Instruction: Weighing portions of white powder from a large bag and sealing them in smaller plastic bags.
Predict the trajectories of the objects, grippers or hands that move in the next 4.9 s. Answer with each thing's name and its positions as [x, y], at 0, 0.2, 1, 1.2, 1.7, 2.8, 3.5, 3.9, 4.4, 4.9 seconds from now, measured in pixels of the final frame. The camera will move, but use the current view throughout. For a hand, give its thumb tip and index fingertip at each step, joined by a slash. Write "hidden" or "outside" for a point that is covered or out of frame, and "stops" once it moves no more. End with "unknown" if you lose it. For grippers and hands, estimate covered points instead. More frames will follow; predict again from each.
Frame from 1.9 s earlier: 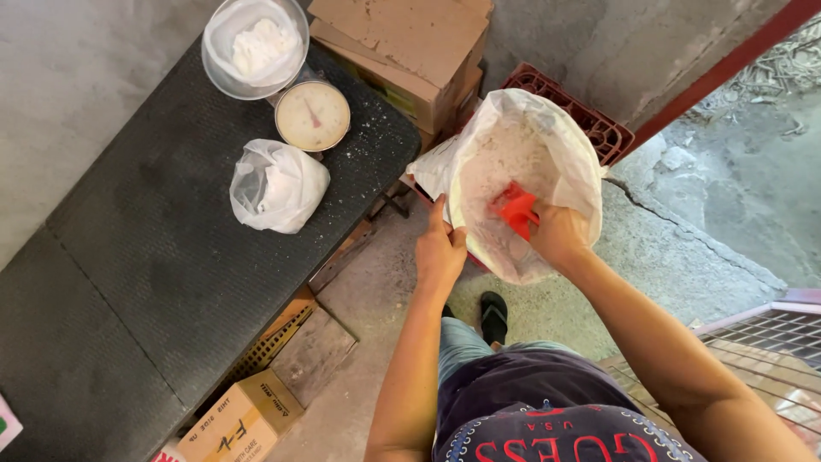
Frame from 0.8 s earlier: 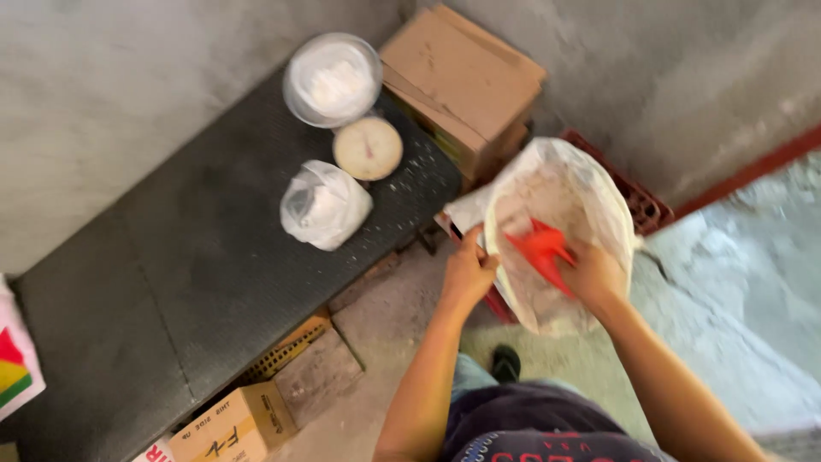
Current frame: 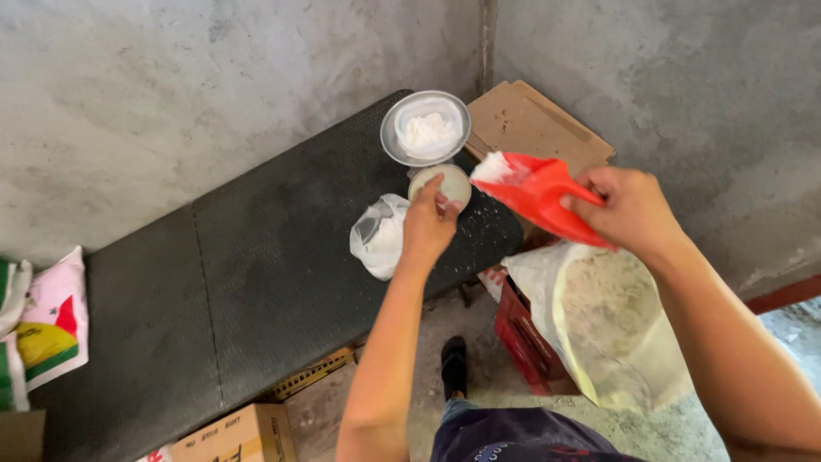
red plastic scoop: [539, 193] [499, 161] [470, 136] [484, 149] [607, 260] [595, 319] stops
left hand: [456, 206]/[441, 175] [418, 175]/[405, 145] [402, 149]/[395, 130] [409, 160]/[398, 137] [508, 251]/[500, 223] [563, 324]/[557, 287] [566, 329]/[559, 293] stops
right hand: [569, 204]/[577, 193] [510, 158]/[517, 143] [466, 124]/[466, 110] [483, 142]/[491, 130] [636, 265]/[641, 266] [612, 333]/[616, 327] [615, 328]/[619, 324] [616, 334]/[622, 328] [614, 329]/[619, 322] [619, 337]/[629, 327]

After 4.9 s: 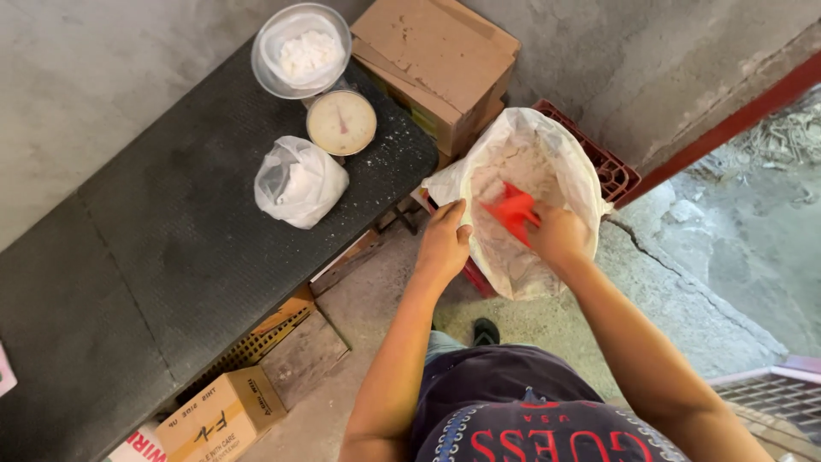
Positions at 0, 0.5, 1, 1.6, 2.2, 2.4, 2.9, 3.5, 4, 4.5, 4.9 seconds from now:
red plastic scoop: [513, 212] [505, 185] [350, 63] [342, 44] [454, 124] [524, 164] [508, 213] stops
small clear plastic bag of powder: [305, 53] [305, 53] [305, 53] [305, 53] [305, 53] [305, 53] [305, 53] [305, 53] [308, 61] [295, 36] [290, 30]
left hand: [467, 226]/[462, 199] [416, 188]/[409, 158] [276, 107]/[260, 78] [280, 77]/[268, 52] [394, 153]/[382, 122] [453, 188]/[445, 156] [459, 224]/[444, 194] [318, 143]/[302, 113] [271, 84]/[272, 44] [222, 19]/[218, 15] [253, 25]/outside
right hand: [525, 223]/[533, 211] [529, 200]/[539, 193] [342, 53]/[345, 35] [322, 29]/[321, 8] [459, 125]/[468, 122] [540, 171]/[548, 164] [517, 205]/[524, 183] [341, 127]/[340, 102] [302, 52]/[288, 35] outside outside

